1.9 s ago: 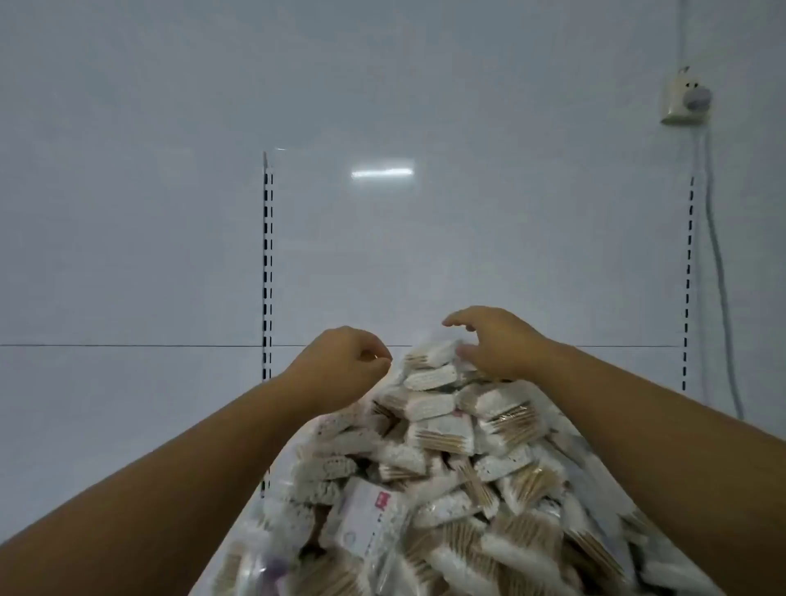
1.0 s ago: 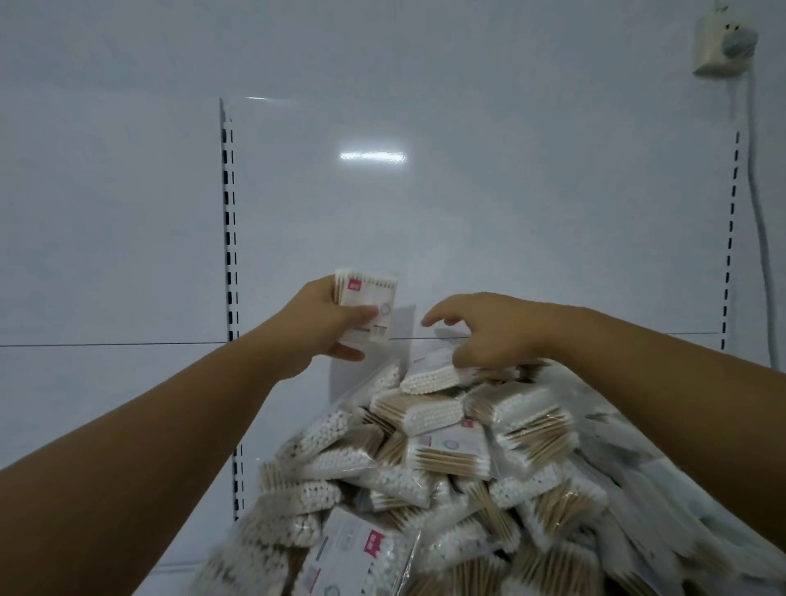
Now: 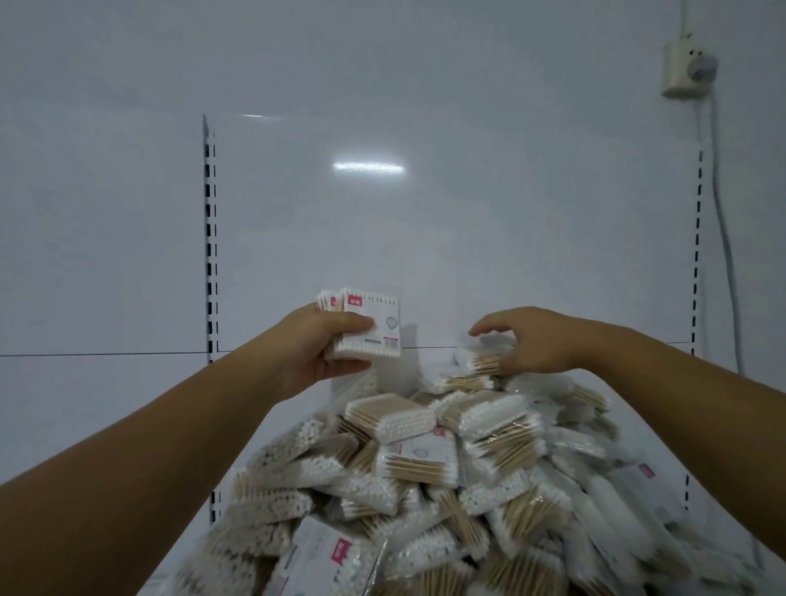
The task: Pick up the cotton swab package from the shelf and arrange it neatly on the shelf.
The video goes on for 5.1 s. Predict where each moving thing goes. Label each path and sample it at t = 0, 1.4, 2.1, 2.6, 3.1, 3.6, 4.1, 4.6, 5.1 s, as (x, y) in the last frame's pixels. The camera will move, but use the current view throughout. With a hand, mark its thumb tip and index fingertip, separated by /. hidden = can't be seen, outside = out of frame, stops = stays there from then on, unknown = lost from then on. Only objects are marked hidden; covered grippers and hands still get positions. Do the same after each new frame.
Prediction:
cotton swab pack with red logo: (334, 312) hidden hidden hidden outside outside outside outside outside
cotton swab pack with red logo: (368, 323) outside hidden hidden outside outside outside outside outside
cotton swab pack with red logo: (488, 354) hidden hidden hidden outside outside outside outside outside
left hand: (373, 327)/(375, 317) outside unknown
right hand: (491, 365)/(466, 334) outside outside unknown

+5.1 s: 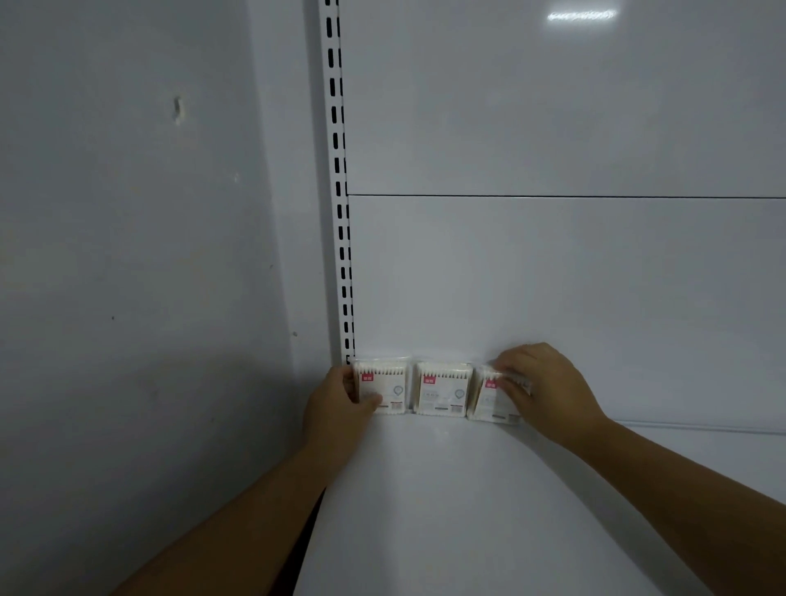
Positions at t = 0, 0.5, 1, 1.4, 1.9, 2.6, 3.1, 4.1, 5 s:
left hand: (377, 394)/(365, 376) (369, 382)/(353, 378) (698, 356)/(670, 300) outside unknown
right hand: (504, 388)/(498, 374) (512, 394)/(508, 365) (774, 424)/(763, 365) outside unknown

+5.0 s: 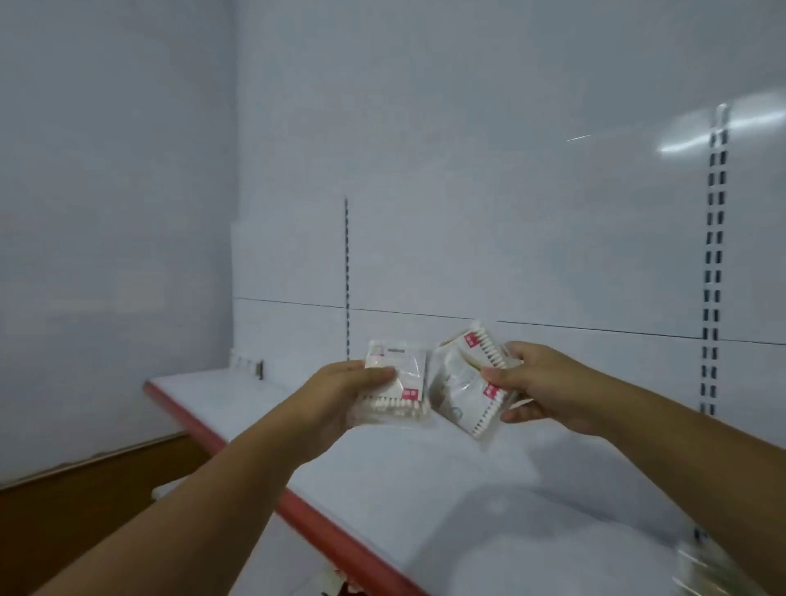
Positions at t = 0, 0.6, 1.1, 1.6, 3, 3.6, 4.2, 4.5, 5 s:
cotton swab pack with red logo: (395, 379) (172, 417) (123, 391) (148, 363) (196, 339) (203, 340) (209, 341) (227, 361) (225, 358)
cotton swab pack with red logo: (467, 393) (205, 414) (149, 392) (164, 364) (217, 346) (230, 363) stops
cotton swab pack with red logo: (481, 347) (252, 380) (198, 386) (216, 377) (210, 357) (210, 357) (218, 359) (221, 360) (233, 365)
left hand: (394, 382)/(402, 382) (173, 416)/(188, 416) (126, 388)/(135, 391) (150, 363)/(160, 364) (206, 344)/(212, 343) (215, 343)/(219, 342) (228, 341)/(228, 335) (221, 351)/(226, 339) (227, 368)/(236, 356)
right hand: (481, 371)/(477, 367) (256, 380)/(255, 381) (202, 380)/(204, 377) (218, 373)/(223, 372) (228, 349)/(225, 346) (231, 344)/(238, 343) (229, 356)/(234, 347) (235, 376)/(246, 368) (234, 371)/(241, 364)

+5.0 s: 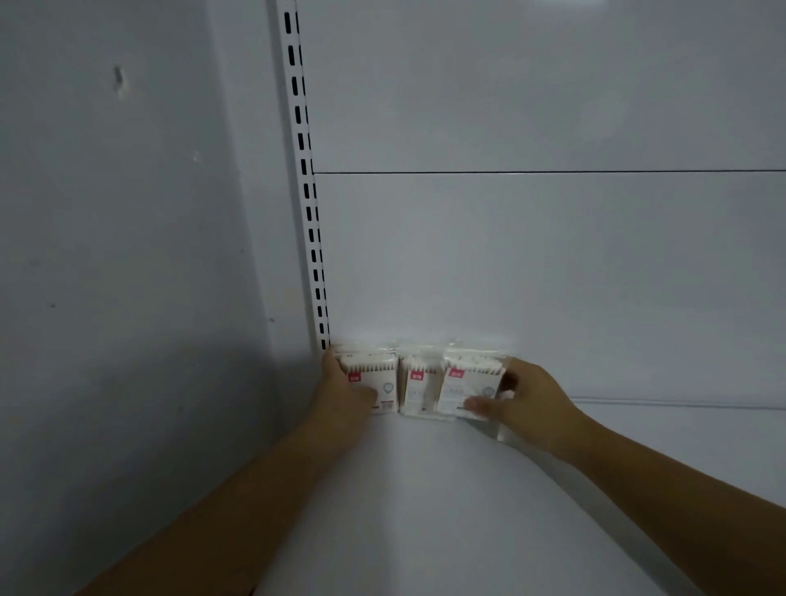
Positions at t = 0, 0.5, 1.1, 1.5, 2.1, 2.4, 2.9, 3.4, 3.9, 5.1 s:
cotton swab pack with red logo: (470, 385) (491, 384) (478, 385) stops
cotton swab pack with red logo: (370, 382) (354, 379) stops
left hand: (368, 396)/(347, 352) (414, 421)/(422, 374) (545, 343)/(547, 307) outside unknown
right hand: (468, 404)/(469, 376) (490, 406)/(495, 359) (616, 398)/(617, 362) outside unknown

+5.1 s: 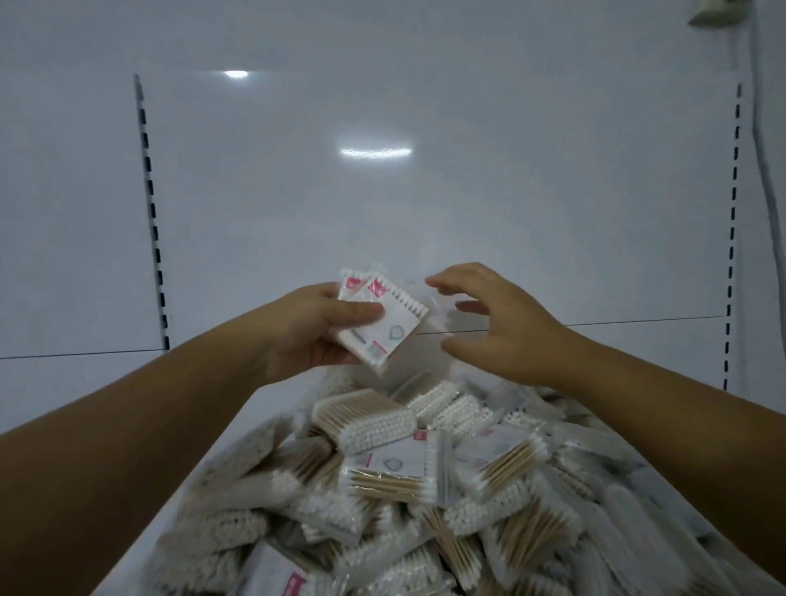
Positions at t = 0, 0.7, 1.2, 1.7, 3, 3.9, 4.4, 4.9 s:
cotton swab pack with red logo: (356, 290) (251, 308) outside hidden hidden outside outside outside
cotton swab pack with red logo: (383, 320) (297, 331) outside hidden hidden outside outside outside
cotton swab pack with red logo: hidden (429, 363) outside hidden outside outside stops
left hand: (381, 315)/(389, 308) (299, 318)/(298, 318) outside unknown
right hand: (432, 339)/(415, 290) (434, 360)/(433, 359) outside unknown

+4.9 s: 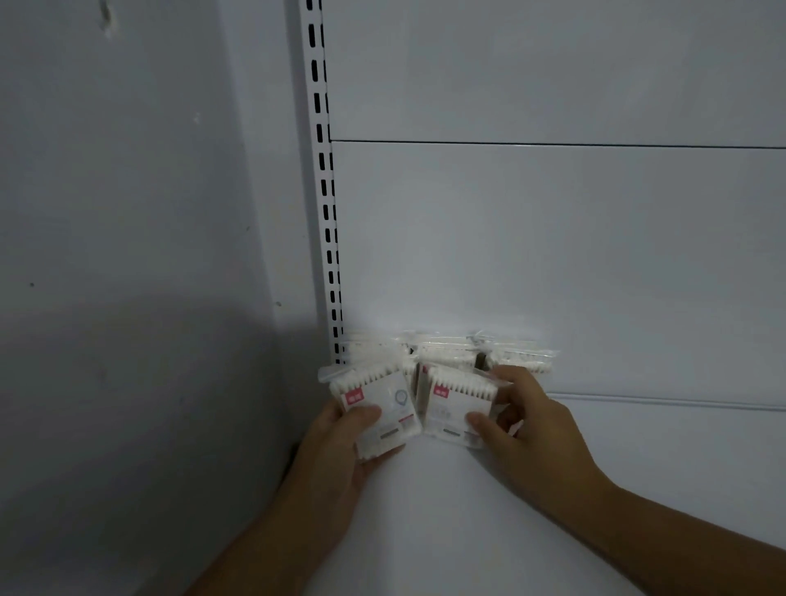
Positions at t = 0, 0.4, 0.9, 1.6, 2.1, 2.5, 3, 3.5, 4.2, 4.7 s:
cotton swab pack with red logo: (377, 408) (437, 418) (380, 389) hidden hidden hidden hidden hidden hidden hidden
cotton swab pack with red logo: (458, 404) (453, 355) (453, 355) hidden hidden hidden hidden hidden hidden hidden
cotton swab pack with red logo: (521, 367) (521, 367) (526, 400) hidden hidden hidden hidden hidden hidden hidden
left hand: (378, 411)/(384, 379) (429, 441)/(437, 399) (491, 471)/(505, 435) outside unknown
right hand: (470, 411)/(480, 372) (480, 390)/(479, 325) (520, 419)/(535, 381) outside unknown

